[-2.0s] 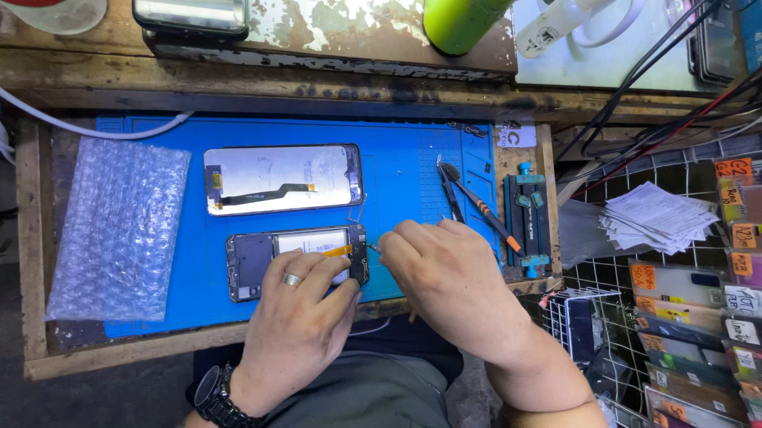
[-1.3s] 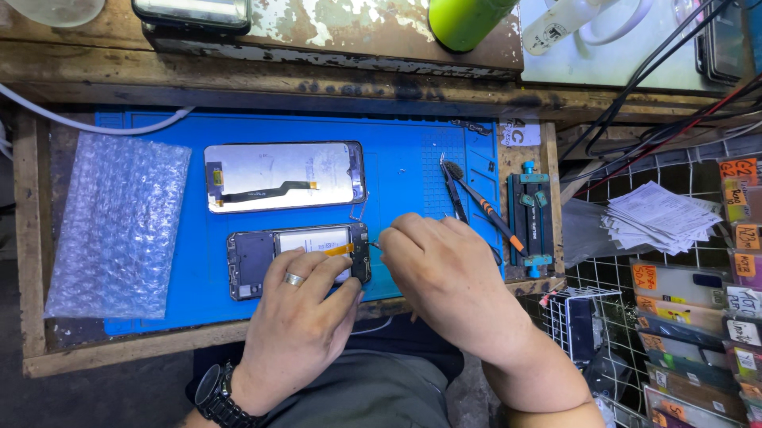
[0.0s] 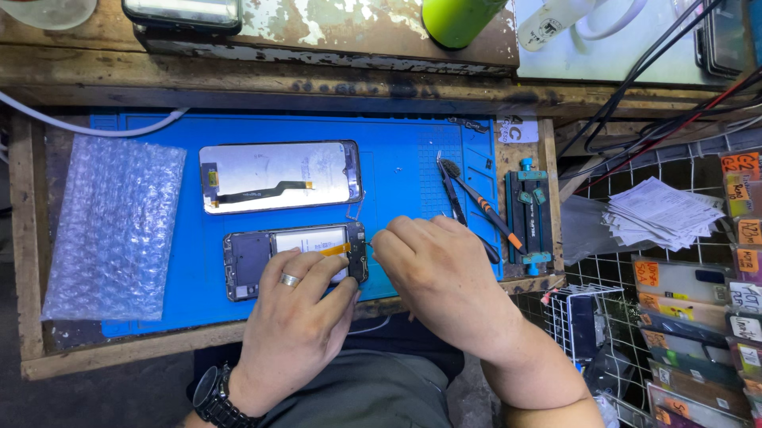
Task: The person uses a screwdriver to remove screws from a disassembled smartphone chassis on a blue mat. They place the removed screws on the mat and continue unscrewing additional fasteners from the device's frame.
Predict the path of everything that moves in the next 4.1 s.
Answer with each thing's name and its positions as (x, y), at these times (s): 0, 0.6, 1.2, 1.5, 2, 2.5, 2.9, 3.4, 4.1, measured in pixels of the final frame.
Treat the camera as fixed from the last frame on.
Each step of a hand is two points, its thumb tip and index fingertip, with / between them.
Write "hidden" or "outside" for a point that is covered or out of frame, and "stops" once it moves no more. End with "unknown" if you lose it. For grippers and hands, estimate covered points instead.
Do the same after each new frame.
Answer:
silver precision screwdriver: (369, 244) (372, 245) (370, 244) (371, 245) (371, 243) (373, 243) (373, 243) (401, 250) (414, 266)
right hand: (392, 267)/(393, 262) (381, 261)/(391, 258) (380, 258)/(391, 254) (378, 256)/(391, 253) (381, 255)/(391, 252) (376, 256)/(392, 253) (377, 256)/(392, 253) (400, 261)/(411, 251) (408, 269)/(430, 264)

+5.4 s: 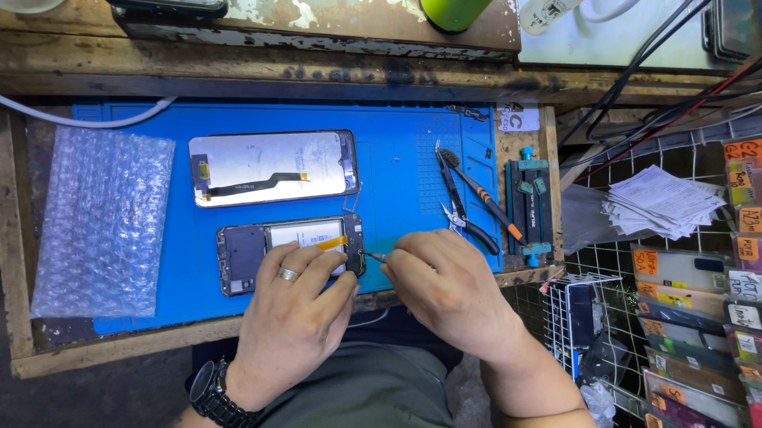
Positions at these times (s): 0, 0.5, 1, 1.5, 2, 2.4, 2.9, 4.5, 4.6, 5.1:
silver precision screwdriver: (380, 257) (373, 256) (391, 253) (410, 252) (419, 267) (417, 274) (412, 276) (408, 281) stops
right hand: (385, 273)/(392, 264) (375, 273)/(388, 271) (393, 263)/(401, 253) (399, 265)/(420, 242) (399, 283)/(452, 248) (396, 287)/(438, 254) (392, 289)/(431, 256) (387, 291)/(420, 262) stops

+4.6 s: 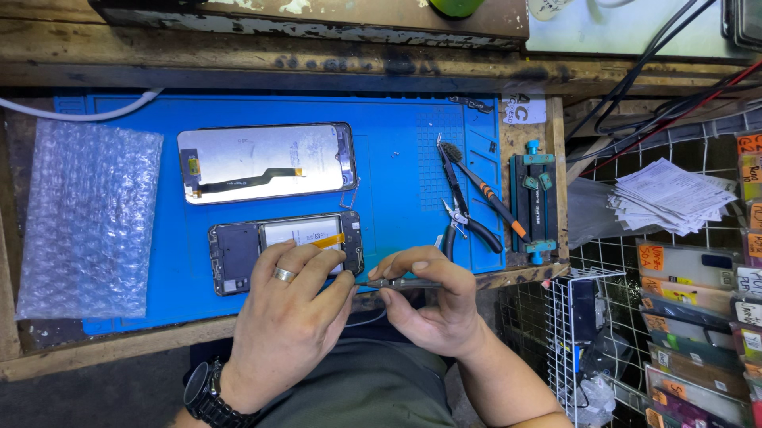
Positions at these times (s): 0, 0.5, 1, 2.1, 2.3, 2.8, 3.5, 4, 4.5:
left hand: (351, 299)/(347, 276) (350, 299)/(348, 276) (353, 299)/(350, 274) (356, 299)/(358, 262) (356, 298)/(357, 261) (356, 297)/(357, 261) (333, 294)/(357, 258) (326, 295)/(361, 258) (329, 298)/(363, 259)
right hand: (383, 293)/(417, 266) (382, 293)/(415, 268) (382, 291)/(413, 269) (386, 282)/(413, 259) stops

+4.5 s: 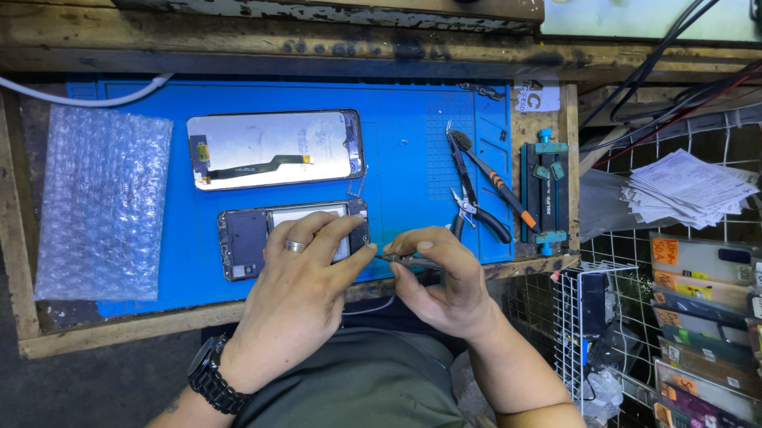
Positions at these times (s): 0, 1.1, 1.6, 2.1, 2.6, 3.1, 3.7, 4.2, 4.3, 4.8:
silver precision screwdriver: (410, 260) (416, 288) (409, 288) (417, 280) (426, 278) stops
left hand: (336, 284)/(371, 247) (342, 276)/(356, 247) (343, 275)/(355, 248) (350, 276)/(359, 250) (364, 284)/(367, 257) (366, 284)/(365, 260) (366, 281)/(361, 265) (367, 282)/(360, 266) (367, 283)/(360, 266) (366, 280)/(362, 256)
right hand: (395, 267)/(420, 244) (405, 283)/(441, 301) (396, 283)/(428, 301) (410, 284)/(450, 286) (410, 286)/(454, 271) (407, 287)/(449, 271) stops

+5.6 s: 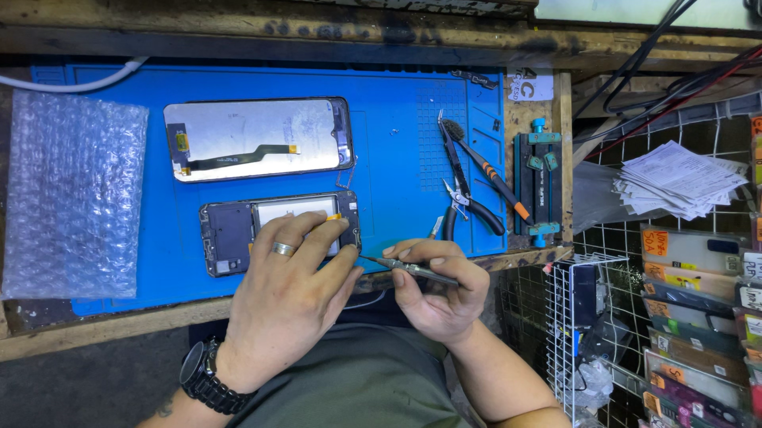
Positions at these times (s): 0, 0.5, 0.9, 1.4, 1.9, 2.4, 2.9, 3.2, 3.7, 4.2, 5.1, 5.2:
left hand: (356, 278)/(349, 249) (355, 277)/(350, 248) (356, 279)/(351, 237) (354, 280)/(350, 229) (355, 280)/(349, 231) (354, 281)/(349, 233) (355, 280)/(348, 236) (354, 280)/(348, 240) (355, 281)/(351, 248) (357, 279)/(355, 246) (353, 281)/(350, 261) (353, 281)/(350, 261)
right hand: (395, 274)/(437, 261) (397, 271)/(438, 260) (401, 272)/(445, 258) (398, 269)/(440, 257) (396, 268)/(436, 256) (395, 269)/(433, 258) (398, 275)/(435, 268) (399, 274)/(437, 267) (396, 273)/(432, 264) (410, 271)/(449, 261) (405, 281)/(447, 263) (405, 280)/(446, 263)

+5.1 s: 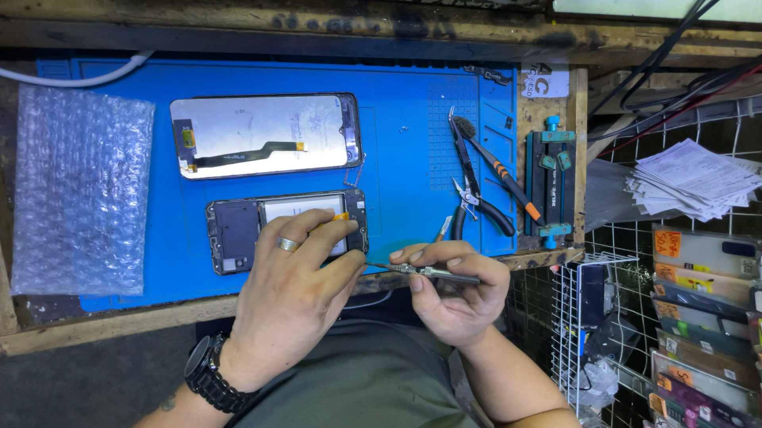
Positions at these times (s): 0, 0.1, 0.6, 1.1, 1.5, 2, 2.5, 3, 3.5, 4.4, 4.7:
left hand: (358, 279)/(356, 259) (358, 279)/(356, 259) (359, 279)/(357, 260) (358, 279)/(357, 237) (358, 279)/(355, 238) stops

